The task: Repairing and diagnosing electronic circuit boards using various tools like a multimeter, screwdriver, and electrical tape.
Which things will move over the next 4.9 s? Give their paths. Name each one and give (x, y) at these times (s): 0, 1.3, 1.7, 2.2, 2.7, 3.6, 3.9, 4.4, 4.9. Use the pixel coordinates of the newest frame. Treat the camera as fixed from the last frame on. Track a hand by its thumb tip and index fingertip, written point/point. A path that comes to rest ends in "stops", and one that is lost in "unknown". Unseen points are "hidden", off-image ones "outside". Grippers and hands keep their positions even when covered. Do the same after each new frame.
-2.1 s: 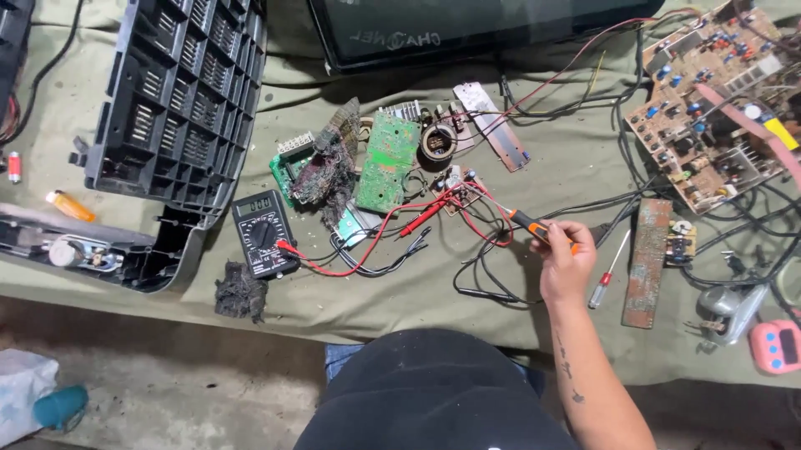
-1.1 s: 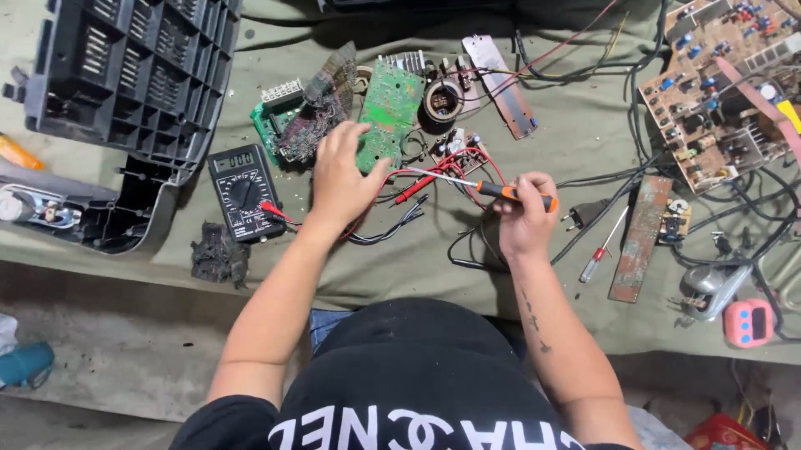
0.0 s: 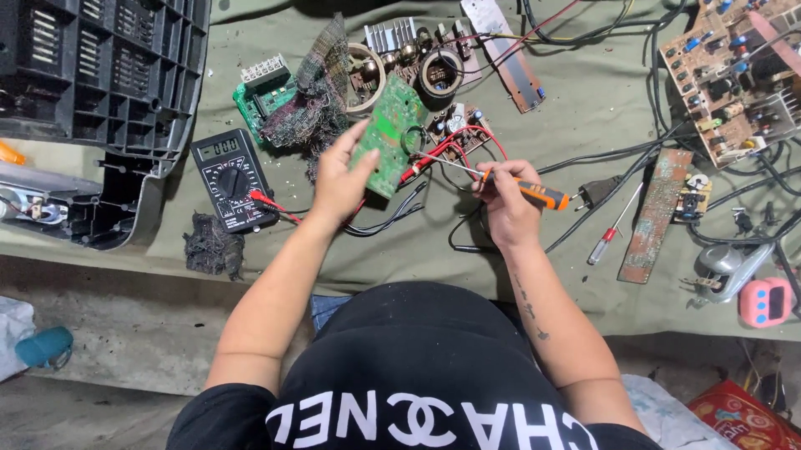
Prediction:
orange and black screwdriver: (498, 183) (481, 182) (479, 180) (479, 179) (477, 177) (471, 176) (470, 176) (458, 195) (437, 218)
rectangular green and yellow circuit board: (387, 135) (379, 122) (381, 123) (383, 127) (384, 127) (383, 125) stops
left hand: (373, 152)/(367, 119) (355, 132)/(358, 121) (375, 154)/(373, 139) (382, 166)/(377, 144) (383, 164)/(380, 147) (382, 162)/(378, 148) (382, 162)/(378, 149) (378, 158)/(373, 140) (367, 146)/(357, 134)
right hand: (499, 169)/(496, 168) (474, 171)/(468, 167) (472, 169)/(466, 166) (474, 168)/(468, 164) (473, 167)/(468, 163) (465, 167)/(461, 164) (463, 167)/(461, 163) (440, 191)/(444, 180) (419, 210)/(424, 201)

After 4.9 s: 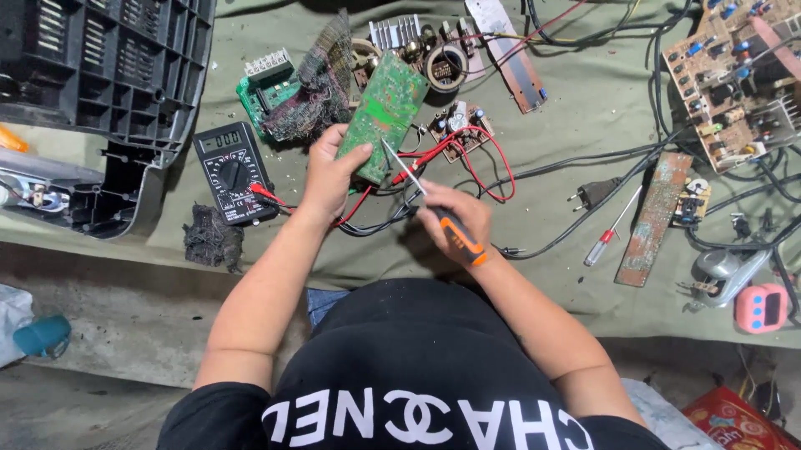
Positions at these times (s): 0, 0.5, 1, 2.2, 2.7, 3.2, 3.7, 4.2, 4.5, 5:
orange and black screwdriver: (438, 215) (471, 233) (458, 213) (457, 211) (474, 210) (489, 202) (485, 198) (484, 200) (482, 201) (481, 206)
rectangular green and yellow circuit board: (383, 117) (419, 142) (430, 134) stops
left hand: (370, 142)/(361, 130) (397, 140)/(395, 126) (402, 123)/(401, 98) (429, 151)/(420, 102) (436, 167)/(423, 107) (435, 167)/(432, 122) stops
right hand: (420, 207)/(425, 198) (446, 233)/(459, 216) (438, 210)/(443, 192) (441, 202)/(447, 191) (454, 200)/(462, 190) (468, 191)/(472, 180) (465, 188)/(469, 178) (462, 191)/(467, 181) stops

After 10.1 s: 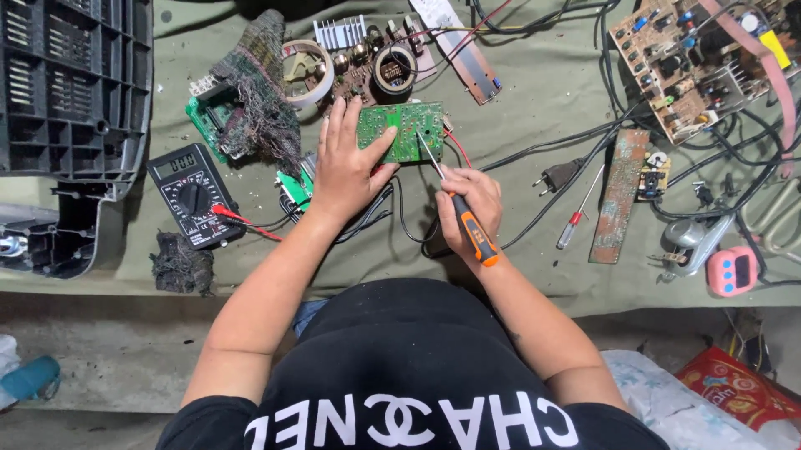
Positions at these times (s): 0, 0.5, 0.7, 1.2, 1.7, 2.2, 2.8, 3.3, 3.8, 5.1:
orange and black screwdriver: (457, 202) (475, 196) (472, 203) (466, 201) (454, 204) (451, 205) (452, 207) (460, 202) (511, 218) (467, 217)
rectangular green and yellow circuit board: (392, 134) (392, 134) (392, 134) (392, 134) (392, 134) (392, 134) (392, 134) (391, 134) (390, 132) (167, 105)
left hand: (396, 163)/(393, 131) (396, 163)/(394, 131) (396, 163)/(394, 132) (396, 164)/(395, 132) (396, 166)/(395, 133) (395, 166)/(393, 133) (395, 166)/(394, 132) (396, 167)/(393, 128) (394, 164)/(381, 122) (167, 125)/(123, 95)
right hand: (439, 192)/(442, 187) (456, 186)/(457, 181) (453, 190)/(455, 185) (448, 189)/(450, 183) (434, 195)/(436, 189) (428, 197)/(430, 190) (432, 198)/(434, 190) (439, 194)/(441, 188) (491, 209)/(496, 198) (473, 217)/(460, 197)

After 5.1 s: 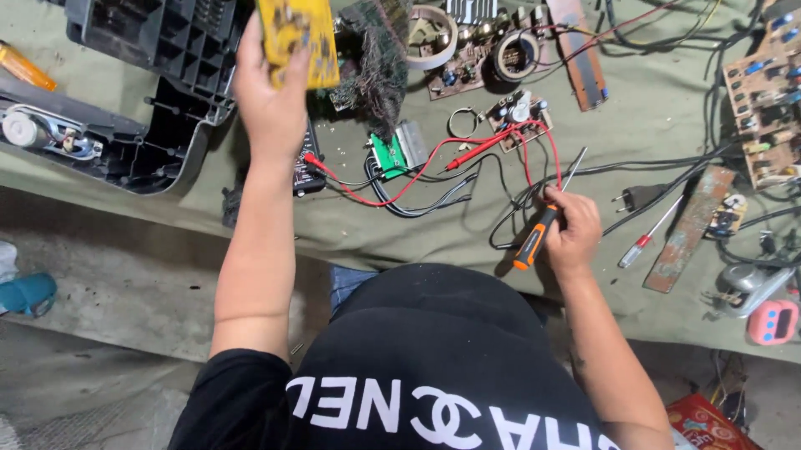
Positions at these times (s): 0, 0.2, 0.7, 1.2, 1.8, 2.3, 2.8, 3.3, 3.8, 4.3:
rectangular green and yellow circuit board: (298, 35) (330, 36) hidden hidden hidden hidden (366, 7) stops
small green board with heatsink and black wires: (396, 151) (396, 151) (396, 151) (403, 146) (384, 168) (400, 187) (462, 174) (470, 181) (457, 181) (456, 186)
left hand: (303, 56)/(271, 13) (328, 57)/(310, 17) (410, 179)/(407, 165) (443, 190)/(447, 181) (223, 141)/(226, 134) (398, 158)/(403, 156) (562, 163)/(570, 162) (559, 201)/(566, 197) (554, 195)/(561, 195) (548, 196)/(557, 193)
right hand: (554, 216)/(547, 193) (554, 212)/(547, 194) (552, 209)/(545, 193) (552, 207)/(546, 192) (556, 211)/(549, 194) (563, 221)/(553, 197) (567, 218)/(561, 195) (605, 225)/(609, 216) (605, 230)/(619, 220) (562, 215)/(572, 204)

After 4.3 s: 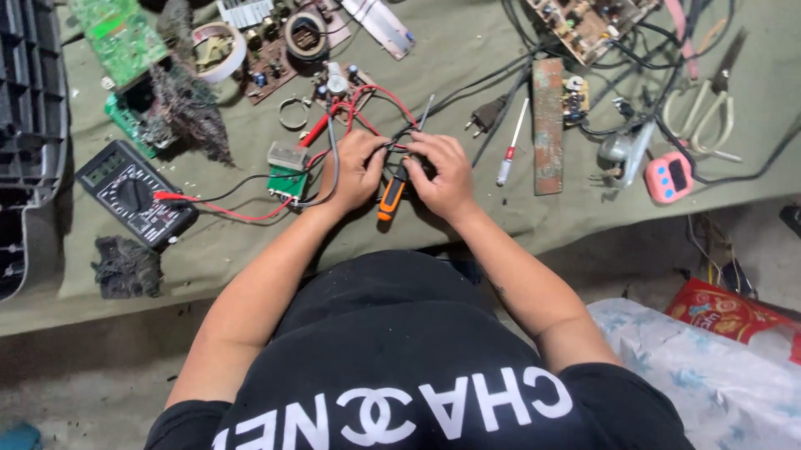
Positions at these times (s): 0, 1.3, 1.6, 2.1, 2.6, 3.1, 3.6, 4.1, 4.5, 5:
small green board with heatsink and black wires: (288, 172) (287, 173) (290, 173) (293, 174) (265, 176) (241, 184) (250, 205) (243, 208) (213, 149) (203, 168)
red multimeter probe with lead: (315, 130) (315, 130) (315, 130) (315, 130) (337, 105) (309, 110) (308, 108) (295, 118) stops
left hand: (383, 147)/(390, 141) (375, 145)/(379, 142) (375, 148)/(377, 146) (376, 148)/(379, 139) (321, 106)/(322, 98) (287, 116)/(284, 115) (308, 130)/(307, 124) (297, 132)/(296, 128) (122, 132)/(121, 140) (147, 159)/(135, 166)
right hand: (405, 160)/(409, 146) (428, 163)/(428, 155) (433, 156)/(434, 152) (394, 148)/(394, 141) (348, 87)/(344, 64) (343, 98)/(341, 87) (342, 121)/(334, 108) (406, 119)/(405, 106) (395, 131)/(395, 127) (410, 123)/(406, 120)

